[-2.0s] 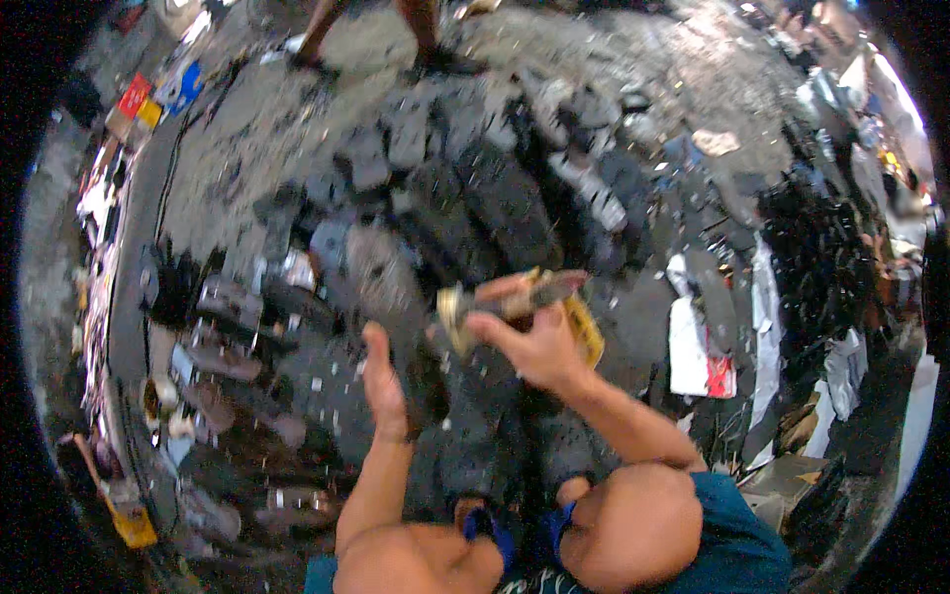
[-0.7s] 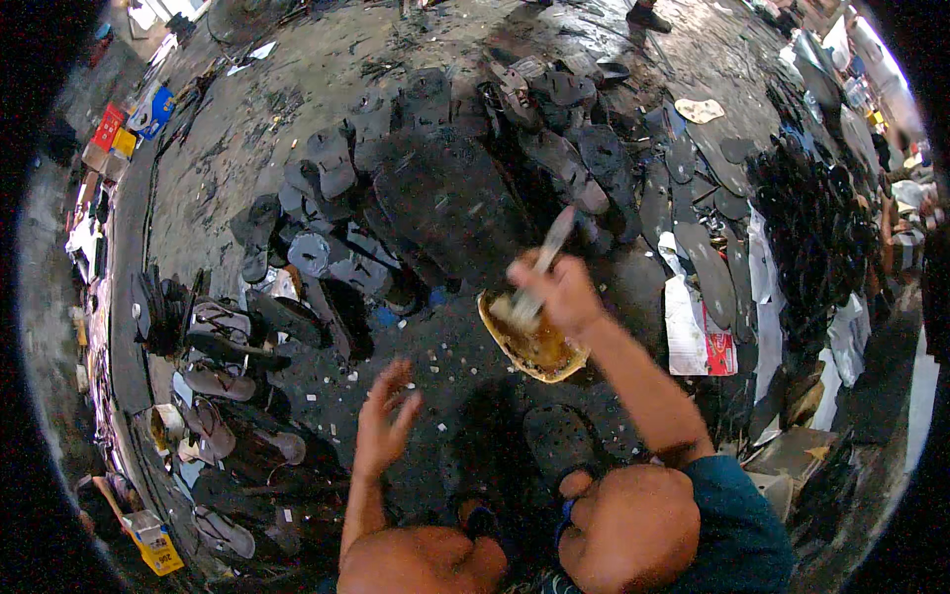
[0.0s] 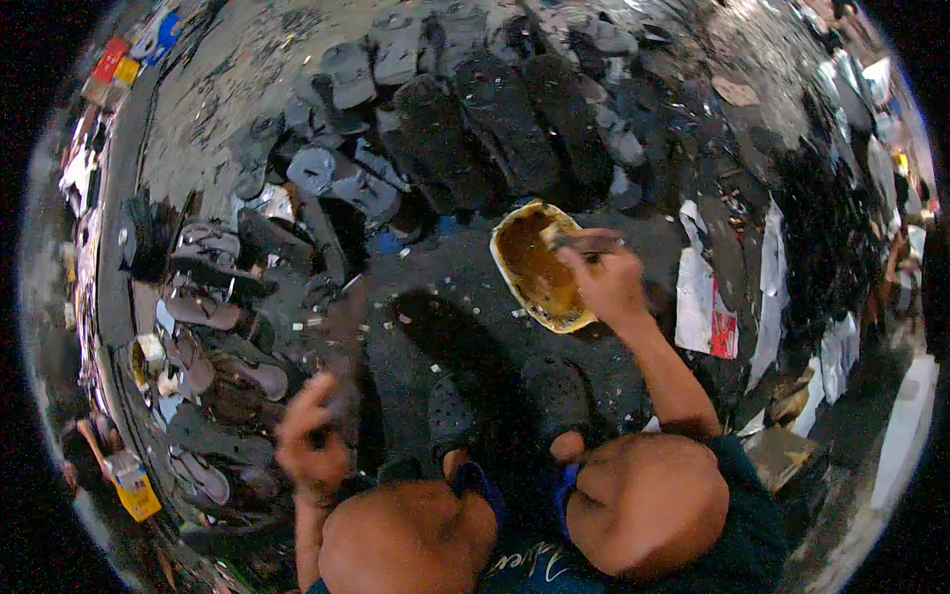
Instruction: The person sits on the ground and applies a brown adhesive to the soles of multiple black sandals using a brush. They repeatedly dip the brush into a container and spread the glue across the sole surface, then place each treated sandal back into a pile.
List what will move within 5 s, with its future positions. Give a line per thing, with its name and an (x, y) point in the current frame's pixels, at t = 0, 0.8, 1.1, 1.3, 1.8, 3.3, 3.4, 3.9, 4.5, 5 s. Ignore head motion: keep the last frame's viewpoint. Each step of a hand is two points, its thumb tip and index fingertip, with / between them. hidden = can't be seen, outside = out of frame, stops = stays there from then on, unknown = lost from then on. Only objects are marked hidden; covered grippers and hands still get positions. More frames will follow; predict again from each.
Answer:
glue brush: (579, 241) (472, 259) (450, 309) (472, 291) (524, 256) (543, 182) (568, 100) (557, 235) (575, 320) (476, 253)
black-soled sandal: (338, 364) (427, 336) (415, 338) (410, 313) (411, 376) (477, 114) (524, 26) (517, 13) stops
brown sandal with black sole: hidden (349, 401) (349, 401) (349, 401) (349, 401) (349, 401) (349, 401) (414, 357) (427, 338) (417, 327)
left hand: (339, 416)/(333, 406) (371, 299)/(399, 281) (371, 308)/(406, 288) (374, 301)/(408, 279) (357, 377)/(411, 361) (387, 354)/(353, 314) (388, 415)/(328, 379) (406, 424)/(371, 390) (443, 360)/(433, 320) (371, 295)/(411, 276)
right hand: (576, 256)/(586, 245) (446, 291)/(450, 262) (429, 318)/(432, 294) (440, 300)/(445, 279) (498, 262)/(490, 250) (507, 179)/(507, 183) (547, 90)/(549, 99) (548, 238)/(560, 223) (564, 345)/(566, 327) (441, 285)/(446, 261)

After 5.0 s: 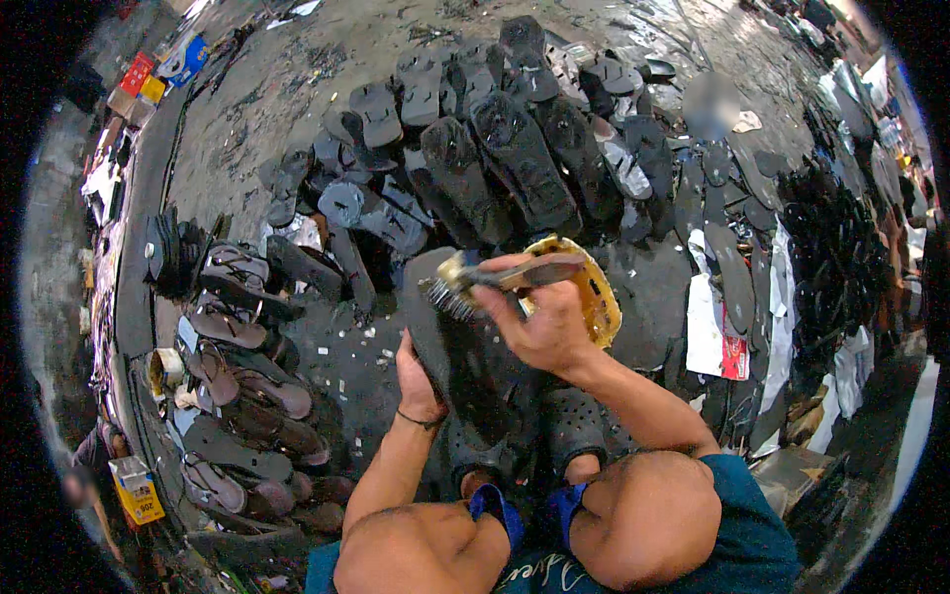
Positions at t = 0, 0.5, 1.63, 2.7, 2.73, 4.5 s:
glue brush: (508, 275) (537, 248) (498, 301) (657, 322) (646, 331) (496, 317)
brown sandal with black sole: (453, 342) (484, 343) (407, 278) (346, 226) stops
brown sandal with black sole: (235, 264) (235, 264) (235, 264) (330, 305) (357, 330) (442, 338)
left hand: (406, 315)/(443, 298) (419, 329)/(439, 312) (360, 290)/(428, 279) (317, 349)/(311, 330) (346, 374)/(341, 352) (403, 336)/(428, 318)
right hand: (476, 303)/(481, 282) (488, 288)/(495, 266) (482, 318)/(485, 301) (634, 326)/(646, 314) (638, 341)/(650, 331) (485, 319)/(485, 304)

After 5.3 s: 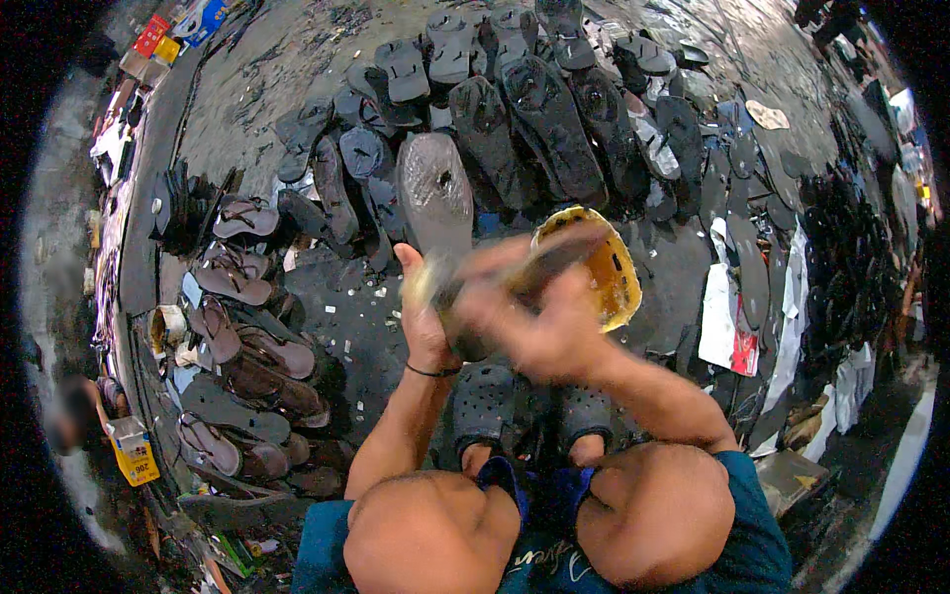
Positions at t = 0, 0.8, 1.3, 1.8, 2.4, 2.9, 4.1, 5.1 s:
glue brush: (505, 275) (562, 275) (610, 245) (635, 331) (557, 254) (508, 284) (476, 296) (628, 265)
brown sandal with black sole: (439, 230) (330, 120) (339, 99) stops
brown sandal with black sole: (245, 217) (245, 217) (204, 233) (442, 318) (490, 281) (478, 307) (428, 223) (491, 21)
left hand: (409, 235)/(479, 238) (304, 147)/(327, 129) (269, 210)/(264, 202) (456, 355)/(434, 317) (489, 303)/(476, 261) (435, 276)/(467, 262) (395, 236)/(466, 241) (423, 103)/(440, 104)
right hand: (475, 290)/(474, 270) (539, 288)/(539, 272) (610, 266)/(624, 254) (615, 350)/(633, 343) (542, 282)/(544, 259) (497, 291)/(501, 270) (482, 289)/(484, 273) (609, 270)/(612, 256)

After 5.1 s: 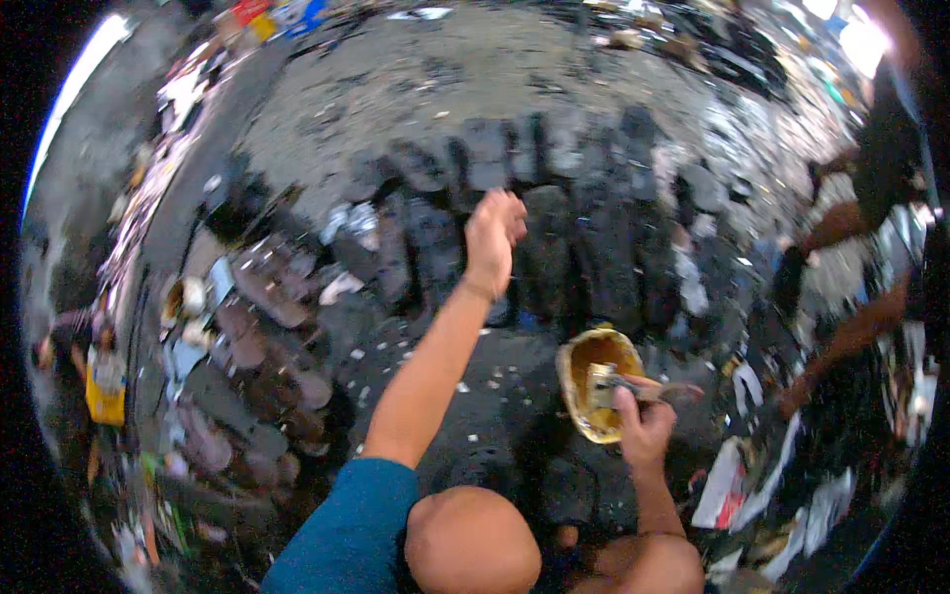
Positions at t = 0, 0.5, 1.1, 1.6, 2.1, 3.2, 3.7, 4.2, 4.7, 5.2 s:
glue brush: (638, 389) (663, 422) (640, 424) (634, 419) (591, 342) (532, 383) (528, 400) (634, 307) (627, 383) (650, 390)
brown sandal with black sole: (270, 290) (282, 269) (489, 460) (531, 450) (500, 408) (475, 327) (470, 311) (514, 370) (506, 250) (506, 250)
left hand: (495, 194)/(508, 198) (310, 302)/(301, 284) (437, 462)/(434, 428) (531, 460)/(539, 420) (471, 350)/(503, 348) (436, 333)/(490, 334) (439, 318)/(498, 322) (496, 373)/(516, 369) (456, 275)/(458, 264) (312, 287)/(310, 265)
right hand: (621, 391)/(626, 378) (632, 429)/(656, 434) (615, 440)/(638, 437) (612, 433)/(619, 417) (546, 371)/(556, 349) (521, 384)/(525, 368) (524, 397)/(529, 381) (583, 316)/(588, 305) (599, 389)/(602, 374) (635, 394)/(642, 385)

